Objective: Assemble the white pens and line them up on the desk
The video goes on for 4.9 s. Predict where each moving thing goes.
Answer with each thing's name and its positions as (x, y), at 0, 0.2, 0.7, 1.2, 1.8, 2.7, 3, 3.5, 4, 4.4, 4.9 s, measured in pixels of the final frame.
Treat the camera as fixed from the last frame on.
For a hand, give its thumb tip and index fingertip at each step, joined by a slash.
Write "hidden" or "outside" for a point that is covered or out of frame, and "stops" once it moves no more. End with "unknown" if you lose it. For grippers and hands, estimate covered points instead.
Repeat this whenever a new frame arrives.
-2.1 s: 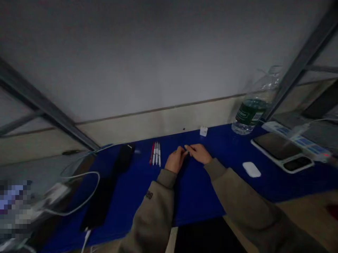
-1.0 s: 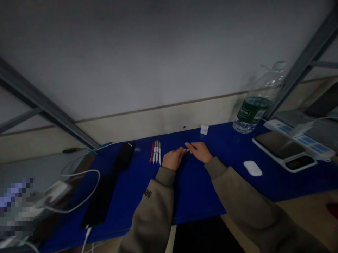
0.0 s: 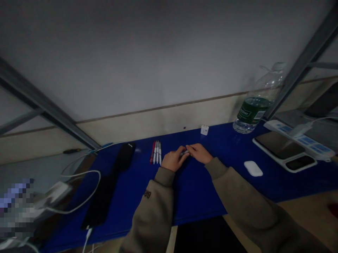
white pen: (183, 153) (184, 150) (186, 151) (184, 147) (178, 148) (168, 146) (164, 145) (162, 144) (162, 148) (166, 147) (190, 158)
white pen: (160, 153) (160, 153) (160, 153) (160, 153) (160, 153) (160, 153) (160, 153) (160, 150) (160, 147) (164, 147) (189, 156)
white pen: (157, 153) (157, 153) (157, 153) (157, 153) (157, 153) (157, 153) (157, 153) (157, 153) (158, 146) (162, 145) (188, 154)
white pen: (155, 153) (155, 153) (155, 153) (155, 153) (155, 153) (155, 153) (155, 153) (155, 153) (157, 145) (160, 144) (188, 152)
red pen: (153, 152) (153, 152) (153, 152) (153, 152) (153, 152) (153, 152) (153, 152) (153, 152) (154, 145) (158, 144) (189, 149)
left hand: (188, 154)/(185, 151) (186, 152)/(185, 151) (189, 154)/(187, 151) (182, 152)/(182, 151) (177, 152)/(174, 155) (168, 150)/(168, 151) (165, 149)/(165, 150) (164, 148)/(162, 149) (166, 150)/(156, 151) (168, 150)/(161, 150) (191, 164)/(191, 152)
right hand: (186, 146)/(191, 155) (186, 147)/(189, 154) (188, 143)/(193, 152) (191, 141)/(192, 147) (191, 142)/(191, 149) (189, 143)/(190, 150) (189, 143)/(190, 151) (190, 143)/(191, 151) (190, 143)/(191, 150) (189, 143)/(190, 150) (198, 136)/(197, 144)

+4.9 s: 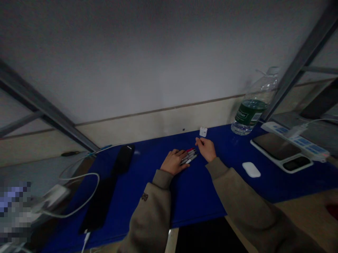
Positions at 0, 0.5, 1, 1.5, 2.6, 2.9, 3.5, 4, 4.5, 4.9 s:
white pen: (190, 160) (187, 160) (183, 160) (182, 160) (184, 158) (184, 153) (181, 152) stops
white pen: (189, 157) (187, 158) (183, 157) stops
left hand: (190, 166)/(190, 153) (185, 163)/(187, 152) (175, 148)/(173, 140) (164, 144)/(171, 141) (187, 162)/(184, 158) (185, 156)/(182, 155) (182, 153)/(182, 150) (181, 151)/(181, 151) (179, 150)/(179, 151) (178, 150)/(178, 152)
right hand: (197, 138)/(196, 146) (196, 140)/(195, 147) (203, 136)/(192, 139) (200, 137)/(188, 140) (207, 135)/(195, 139) (199, 137)/(190, 140) (185, 153)/(180, 153) (186, 148)/(185, 154) (184, 153)/(181, 148) (183, 154)/(181, 145)

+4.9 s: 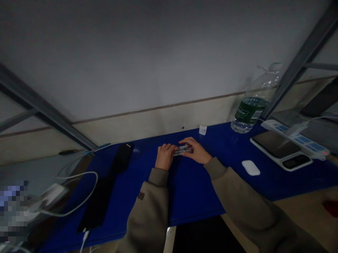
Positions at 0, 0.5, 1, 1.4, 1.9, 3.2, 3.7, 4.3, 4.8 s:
white pen: (179, 148) (177, 150) (174, 150) (173, 151) (172, 151) (171, 150) (169, 151) stops
gray pen grip section: (185, 147) (185, 145) (186, 143) (188, 141) (199, 138) (206, 136) stops
left hand: (177, 149)/(177, 151) (180, 151)/(177, 151) (177, 149)/(178, 152) (179, 148)/(177, 153) (177, 148)/(175, 152) (176, 148)/(176, 150) (175, 148)/(176, 150) (175, 147)/(173, 143) (175, 147)/(176, 152)
right hand: (182, 153)/(180, 144) (184, 147)/(181, 141) (189, 142)/(188, 136) (190, 140)/(188, 136) (202, 137)/(200, 133) (190, 139)/(182, 146) (197, 135)/(182, 146) stops

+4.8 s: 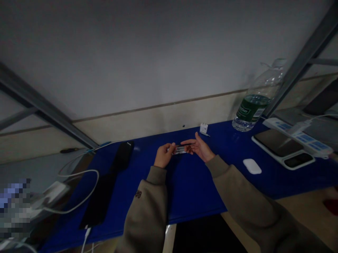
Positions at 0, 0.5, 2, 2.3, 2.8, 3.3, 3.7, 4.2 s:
white pen: (168, 150) (170, 150) (176, 153) (176, 154) (178, 153) (180, 150) (177, 152) (175, 151)
left hand: (176, 145)/(176, 150) (179, 148)/(177, 149) (186, 154)/(181, 154) (185, 153)/(182, 154) (182, 157)/(183, 145) (187, 152)/(181, 148) (186, 151)/(176, 153) (182, 147)/(174, 154)
right hand: (197, 133)/(183, 144) (197, 132)/(183, 144) (185, 147)/(181, 147) (187, 145)/(182, 145) (179, 154)/(175, 152) (185, 143)/(180, 142) (187, 143)/(175, 145) unknown

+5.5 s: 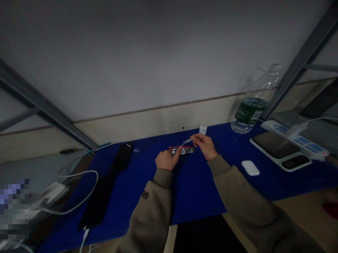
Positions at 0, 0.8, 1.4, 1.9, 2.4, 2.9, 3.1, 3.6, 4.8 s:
white pen: (174, 153) (178, 151) (180, 150) (182, 151) (182, 151) (183, 151) (183, 151) (184, 151) (150, 147)
gray pen grip section: (188, 141) (184, 149) (184, 148) hidden hidden hidden hidden hidden hidden
left hand: (181, 148)/(174, 155) (183, 153)/(179, 150) (182, 152)/(181, 150) (185, 154)/(183, 149) (184, 153)/(183, 149) (185, 154)/(184, 150) (186, 154)/(185, 150) (185, 153)/(185, 148) (152, 150)/(149, 153)
right hand: (193, 137)/(191, 138) (186, 148)/(183, 146) (185, 148)/(184, 148) (185, 147)/(187, 151) (185, 147)/(188, 153) (185, 148)/(188, 153) (185, 147)/(190, 154) (186, 144)/(191, 152) (191, 139)/(192, 149)

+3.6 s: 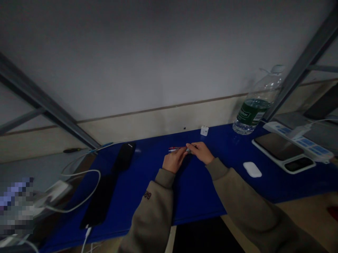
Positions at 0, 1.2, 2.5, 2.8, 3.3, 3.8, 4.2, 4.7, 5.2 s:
white pen: (186, 151) (152, 147) (152, 151) stops
left hand: (186, 154)/(187, 149) (154, 150)/(151, 153) (183, 153)/(181, 152) (183, 154)/(184, 150) (181, 152)/(180, 150) (180, 150)/(178, 152) (184, 152)/(181, 150) stops
right hand: (188, 144)/(193, 153) (193, 140)/(193, 149) (186, 161)/(188, 158) (184, 154)/(185, 152) (185, 152)/(184, 155) (187, 148)/(186, 153) (186, 149)/(184, 150) (185, 150)/(183, 147) (187, 147)/(184, 146)

